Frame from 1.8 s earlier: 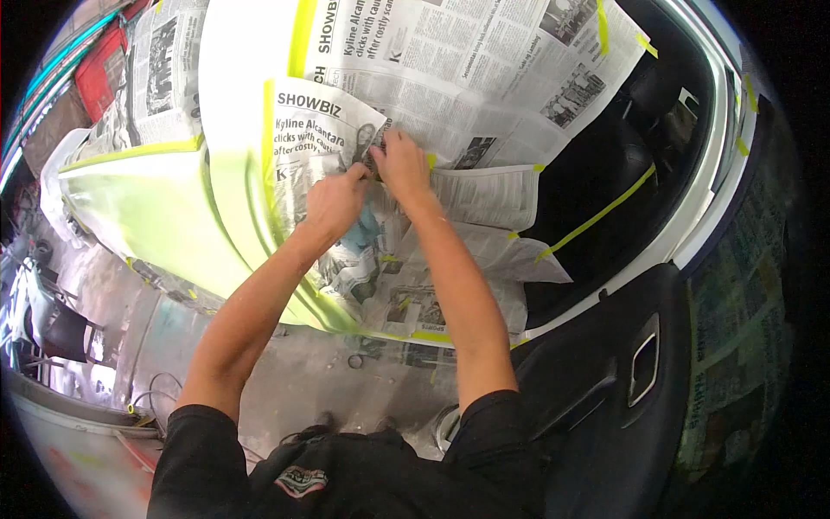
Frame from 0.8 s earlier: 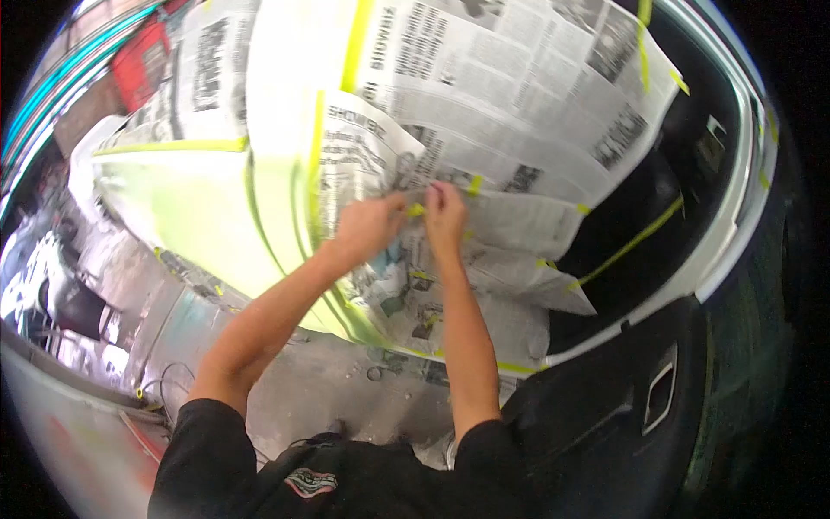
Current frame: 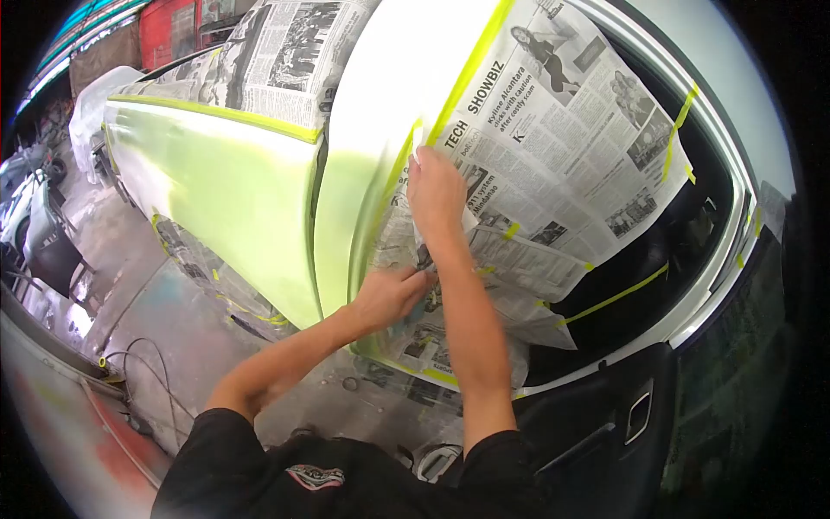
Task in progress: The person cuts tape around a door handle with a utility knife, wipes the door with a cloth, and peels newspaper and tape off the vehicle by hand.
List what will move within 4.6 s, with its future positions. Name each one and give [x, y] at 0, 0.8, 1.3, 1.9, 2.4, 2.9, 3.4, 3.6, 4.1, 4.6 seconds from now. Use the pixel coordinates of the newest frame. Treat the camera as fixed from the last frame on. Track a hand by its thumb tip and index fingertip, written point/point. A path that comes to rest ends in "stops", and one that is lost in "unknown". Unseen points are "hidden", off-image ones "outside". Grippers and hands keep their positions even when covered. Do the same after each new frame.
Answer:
blue cloth: [415, 309] [324, 375] [349, 376] [355, 419] [357, 439] [362, 460] [366, 476] [356, 471] [357, 438] [383, 386]
taped newspaper sheet headed SHOWBIZ: [405, 234] [394, 306] [394, 338] [397, 369] [392, 363] [399, 383] [398, 378] [402, 368] [409, 388] [417, 403]
taped newspaper piece headed TECH: hidden hidden hidden hidden hidden hidden hidden [410, 306] [410, 306] [408, 334]
left hand: [425, 289]/[430, 277] [327, 342]/[328, 335] [369, 339]/[367, 348] [373, 386]/[370, 389] [371, 411]/[367, 415] [377, 435]/[373, 432] [385, 455]/[379, 448] [377, 454]/[369, 442] [372, 416]/[367, 411] [391, 363]/[390, 357]
right hand: [413, 160]/[419, 162] [372, 367]/[372, 351] [382, 418]/[380, 408] [381, 451]/[384, 440] [382, 392]/[402, 379] [374, 362]/[381, 363] [385, 391]/[388, 392] [400, 401]/[402, 401] [410, 425]/[413, 425] [426, 436]/[429, 435]

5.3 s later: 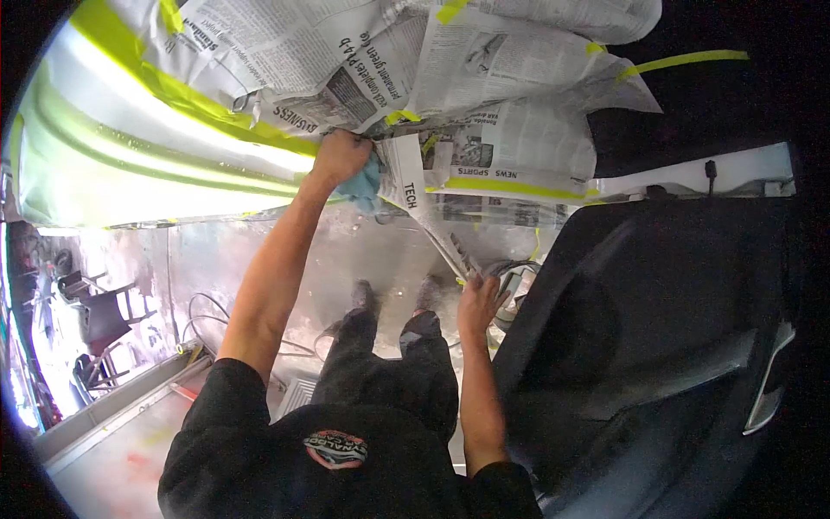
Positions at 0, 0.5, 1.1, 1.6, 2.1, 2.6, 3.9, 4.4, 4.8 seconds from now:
blue cloth: [362, 184] [371, 215] [373, 340] [346, 323] [337, 285] [200, 265] [181, 200] [294, 252] [289, 206]
taped newspaper sheet headed SHOWBIZ: [447, 244] [459, 260] [391, 301] [414, 264] hidden hidden hidden hidden hidden
taped newspaper piece headed TECH: [401, 169] [386, 173] [382, 182] [382, 182] [382, 182] [382, 182] [382, 182] [387, 179] [396, 180]
left hand: [369, 138]/[363, 140] [368, 169]/[362, 165] [378, 315]/[380, 311] [344, 300]/[346, 298] [345, 279]/[346, 268] [176, 266]/[163, 275] [168, 194]/[160, 202] [288, 232]/[293, 223] [316, 197]/[317, 182]
right hand: [472, 285]/[479, 279] [468, 301]/[472, 298] [396, 311]/[412, 278] [411, 255]/[418, 256] [470, 296]/[486, 292] [456, 333]/[464, 331] [362, 226]/[374, 216] [398, 206]/[399, 199] [410, 209]/[413, 201]

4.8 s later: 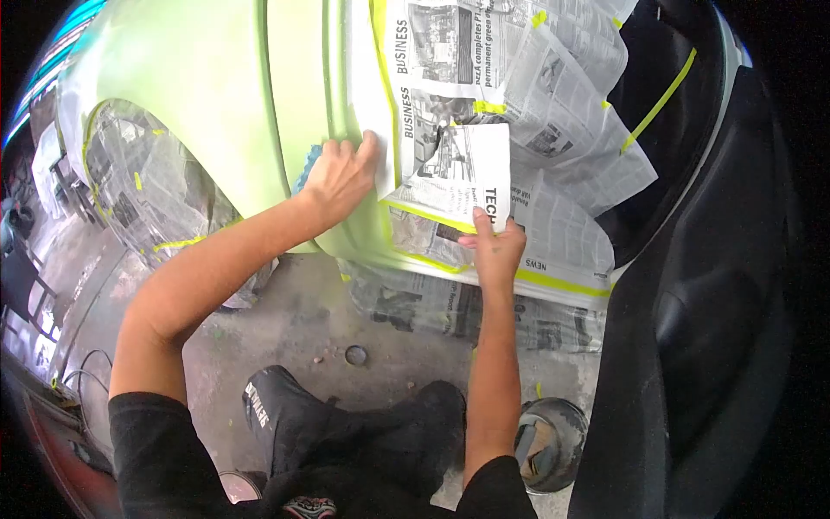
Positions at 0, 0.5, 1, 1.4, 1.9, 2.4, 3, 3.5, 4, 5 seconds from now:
blue cloth: [310, 169] [310, 169] [315, 178] [316, 178] [314, 180] [317, 179] [317, 179] [316, 180] [421, 254] [448, 205]
taped newspaper piece headed TECH: [460, 175] [468, 182] [464, 185] [464, 179] [475, 192] [496, 181] [515, 179] [509, 193] [518, 171] [540, 192]
left hand: [351, 172]/[363, 152] [349, 174]/[364, 148] [357, 183]/[358, 166] [358, 184]/[358, 166] [352, 181]/[355, 160] [360, 184]/[360, 167] [355, 185]/[357, 169] [358, 180]/[356, 164] [439, 210]/[453, 193] [468, 161]/[467, 123]
right hand: [476, 209]/[474, 213] [503, 210]/[504, 214] [502, 227]/[509, 214] [384, 221]/[396, 227] [415, 233]/[413, 242] [466, 244]/[469, 250] [530, 242]/[534, 252] [586, 208]/[592, 220] [595, 177]/[599, 187] [616, 184]/[617, 198]

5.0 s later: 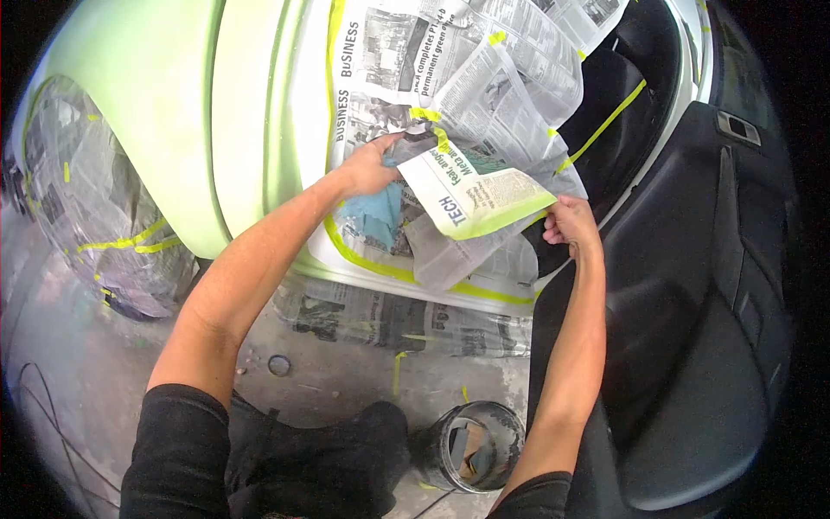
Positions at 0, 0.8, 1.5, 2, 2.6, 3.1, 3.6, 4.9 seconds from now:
blue cloth: [375, 215] [377, 287] [381, 248] [291, 149] [191, 39] [194, 41] [195, 39] hidden
taped newspaper piece headed TECH: [469, 205] [477, 193] [534, 323] hidden hidden hidden hidden hidden
left hand: [399, 172]/[402, 133] [401, 254]/[402, 231] [413, 215]/[415, 172] unknown
right hand: [547, 201]/[548, 214] [561, 185]/[551, 192] [517, 387]/[535, 372] unknown

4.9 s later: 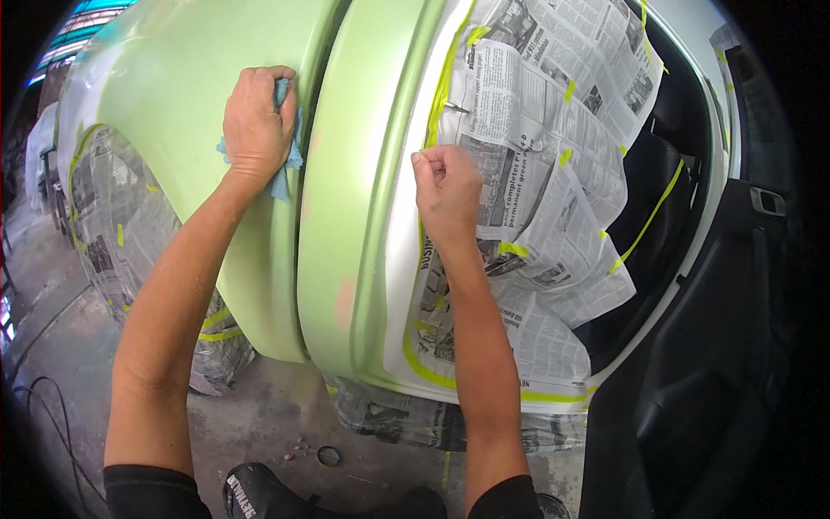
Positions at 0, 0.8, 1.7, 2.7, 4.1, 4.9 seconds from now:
right hand: [422, 159]/[427, 159] [438, 142]/[436, 146] [440, 154]/[434, 159] [426, 177]/[428, 184] [418, 203]/[426, 210] [419, 212]/[427, 218]

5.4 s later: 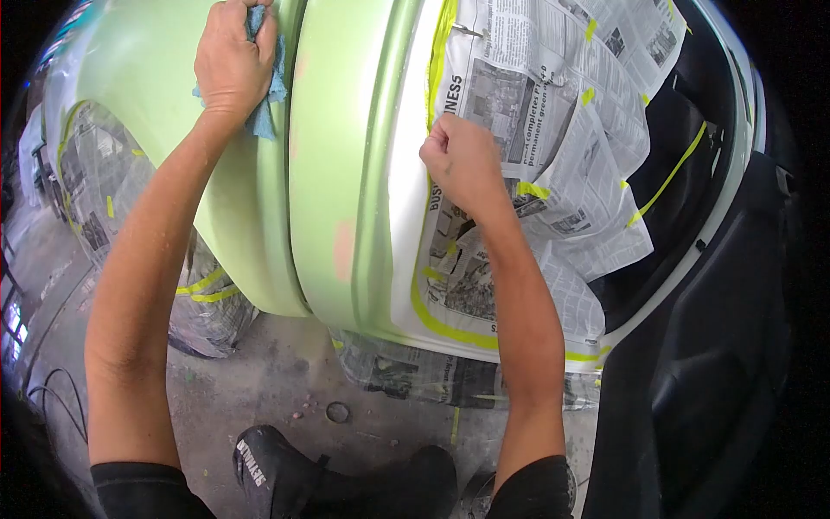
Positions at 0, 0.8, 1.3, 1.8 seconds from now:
blue cloth: [266, 86] [268, 95] [266, 103] [267, 111]
left hand: [269, 11]/[261, 2] [260, 23]/[256, 3] stops

